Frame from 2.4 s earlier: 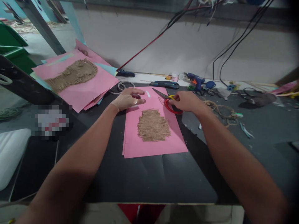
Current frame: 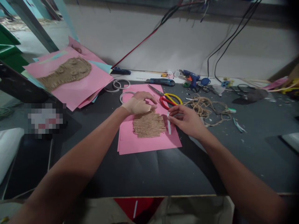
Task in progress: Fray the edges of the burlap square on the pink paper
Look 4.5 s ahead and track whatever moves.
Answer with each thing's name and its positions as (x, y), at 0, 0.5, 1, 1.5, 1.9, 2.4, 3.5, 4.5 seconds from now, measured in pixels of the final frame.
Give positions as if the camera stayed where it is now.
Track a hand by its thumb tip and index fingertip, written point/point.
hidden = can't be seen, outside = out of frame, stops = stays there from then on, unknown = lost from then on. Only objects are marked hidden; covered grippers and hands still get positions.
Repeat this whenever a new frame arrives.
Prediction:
white tape strip: (169, 125) (169, 123) (171, 123) (174, 119) (172, 119) (176, 121) (171, 120) (173, 120)
left hand: (155, 107)/(157, 105) (159, 114)/(162, 112) (158, 112)/(160, 112) (158, 114)/(161, 112) (160, 118)/(161, 116) stops
right hand: (166, 117)/(169, 113) (165, 118)/(167, 112) (167, 114)/(168, 109) (170, 110)/(173, 106) (169, 111)/(171, 107) (171, 112)/(173, 109) (168, 112)/(171, 109) (168, 113)/(171, 111)

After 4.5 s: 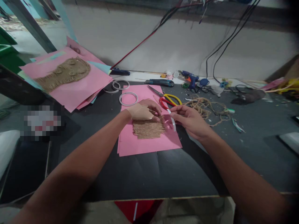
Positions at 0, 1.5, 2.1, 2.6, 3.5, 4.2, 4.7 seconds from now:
right hand: (168, 114)/(171, 111) (165, 117)/(168, 114) (168, 113)/(169, 112) (168, 113)/(168, 113) (171, 112)/(169, 113) (172, 108)/(169, 110) (175, 107)/(169, 109)

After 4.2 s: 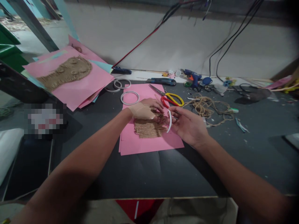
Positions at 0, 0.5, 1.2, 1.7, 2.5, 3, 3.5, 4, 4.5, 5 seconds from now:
white tape strip: (171, 121) (171, 120) (171, 119) (176, 120) (173, 123) (170, 120) (173, 119) stops

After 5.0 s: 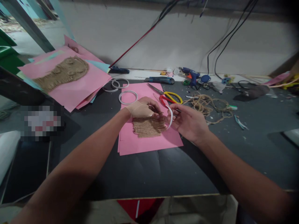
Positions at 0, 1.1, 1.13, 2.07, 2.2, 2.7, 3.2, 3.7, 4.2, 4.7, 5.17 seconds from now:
white tape strip: (171, 116) (167, 125) (167, 125) (166, 121) (167, 119) (167, 119) (167, 118) (169, 116) (167, 121) stops
right hand: (174, 105)/(172, 108) (164, 121)/(168, 114) (164, 121)/(168, 114) (163, 120)/(167, 110) (163, 120)/(167, 109) (166, 121)/(166, 107) (164, 119)/(166, 107) (167, 117)/(170, 104) (166, 115)/(168, 108) stops

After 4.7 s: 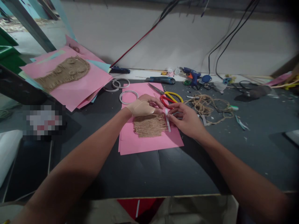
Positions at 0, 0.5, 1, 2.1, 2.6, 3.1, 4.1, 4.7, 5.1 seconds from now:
right hand: (166, 115)/(168, 108) (166, 115)/(167, 108) (165, 115)/(166, 108) (166, 118)/(170, 117) (170, 121)/(172, 122) (170, 124)/(172, 122) (169, 123)/(170, 122) (166, 125)/(168, 126) (166, 124)/(167, 126)

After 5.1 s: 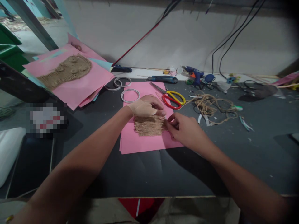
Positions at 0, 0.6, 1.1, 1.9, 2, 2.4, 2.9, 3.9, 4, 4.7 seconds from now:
right hand: (168, 124)/(169, 126) (168, 126)/(167, 127) (167, 124)/(168, 122) (169, 125)/(167, 125) (169, 125)/(167, 126) (168, 126)/(166, 124) (167, 125)/(167, 123) (173, 110)/(176, 100) (172, 111)/(174, 102) (167, 110)/(168, 99)

